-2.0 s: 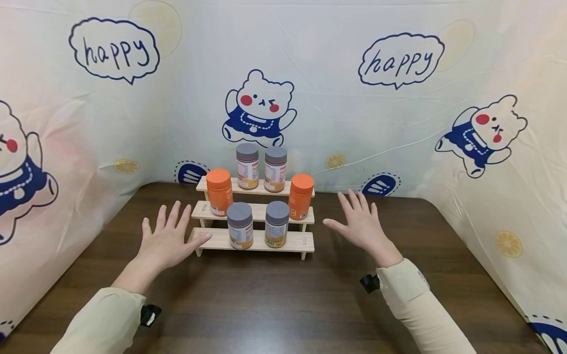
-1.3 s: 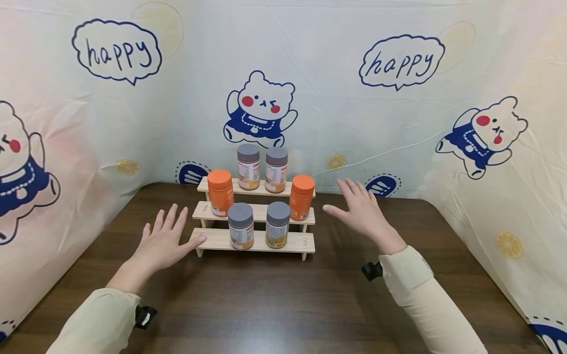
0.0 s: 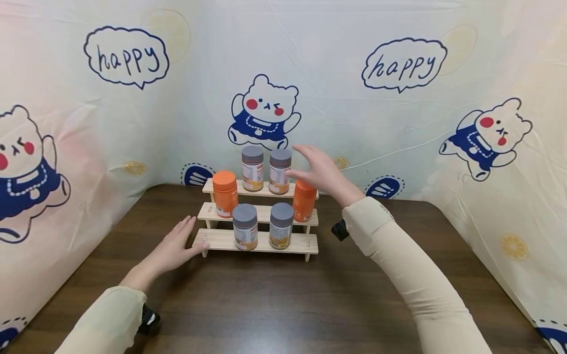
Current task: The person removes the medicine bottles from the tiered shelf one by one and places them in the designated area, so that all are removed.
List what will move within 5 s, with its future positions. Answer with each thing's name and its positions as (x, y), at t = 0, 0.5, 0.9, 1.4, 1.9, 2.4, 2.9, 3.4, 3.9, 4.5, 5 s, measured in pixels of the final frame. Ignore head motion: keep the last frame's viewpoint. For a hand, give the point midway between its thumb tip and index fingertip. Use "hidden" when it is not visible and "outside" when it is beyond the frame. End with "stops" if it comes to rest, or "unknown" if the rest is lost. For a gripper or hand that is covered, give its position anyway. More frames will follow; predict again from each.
gray-capped medicine bottle: (280, 172) (280, 172) (280, 172) (280, 172) (280, 173) (282, 168) (293, 156) (312, 147) (332, 155) (343, 174) (343, 194)
right hand: (280, 159) (268, 157) (267, 157) (267, 158) (269, 158) (272, 152) (286, 140) (307, 132) (329, 140) (339, 161) (338, 182)

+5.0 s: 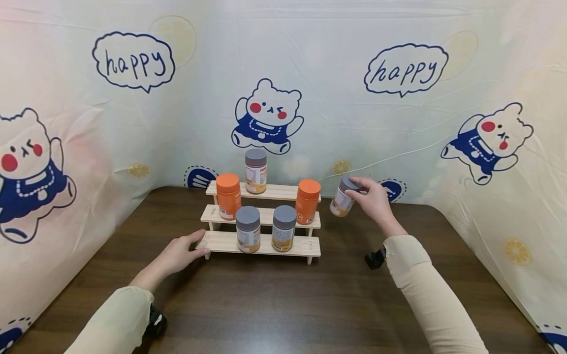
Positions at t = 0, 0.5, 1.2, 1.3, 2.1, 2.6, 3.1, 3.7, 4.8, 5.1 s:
gray-capped medicine bottle: (346, 197) (342, 211) (343, 218) stops
right hand: (340, 185) (338, 200) (336, 208) (336, 208) (336, 209) (335, 208) (336, 196) (318, 162) (267, 147) (252, 150)

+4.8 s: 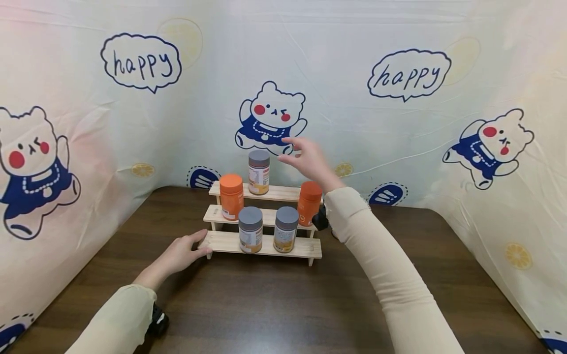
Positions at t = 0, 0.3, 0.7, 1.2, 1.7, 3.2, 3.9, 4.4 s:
gray-capped medicine bottle: (259, 172) (259, 172) (259, 172) (259, 173) (260, 172) (290, 156) (334, 159) (362, 176)
right hand: (271, 148) (256, 151) (248, 156) (246, 159) (248, 160) (285, 141) (333, 143) (362, 161)

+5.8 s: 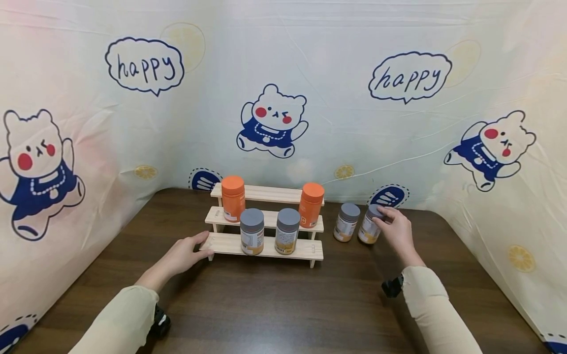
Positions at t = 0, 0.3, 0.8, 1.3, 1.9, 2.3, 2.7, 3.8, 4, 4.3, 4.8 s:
right hand: (368, 213) (365, 215) (367, 217) (366, 217) (367, 211) (360, 195) (342, 187) (305, 192) stops

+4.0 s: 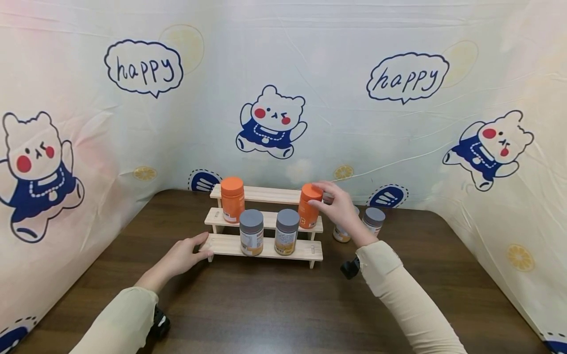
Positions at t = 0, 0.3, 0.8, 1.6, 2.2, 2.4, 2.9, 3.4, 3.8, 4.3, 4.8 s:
orange medicine bottle: (310, 206) (310, 206) (310, 207) (318, 205) (341, 194) (351, 192) (379, 190) (401, 199) (407, 210) (400, 224) (394, 230)
right hand: (302, 193) (301, 194) (301, 195) (311, 193) (335, 184) (347, 181) (378, 177) (401, 185) (407, 198) (398, 212) (391, 218)

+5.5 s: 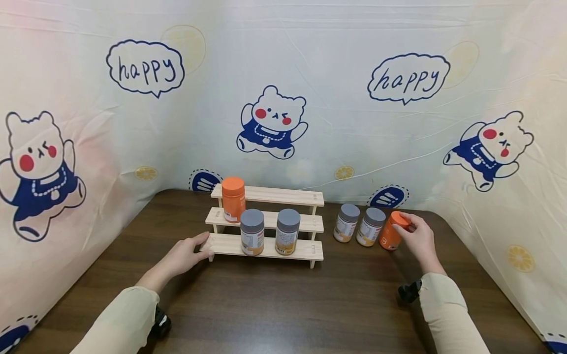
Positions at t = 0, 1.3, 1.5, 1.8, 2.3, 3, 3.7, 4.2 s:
right hand: (390, 219) (385, 195) (372, 186) (347, 177) (306, 173) (258, 178) (224, 184) (218, 186)

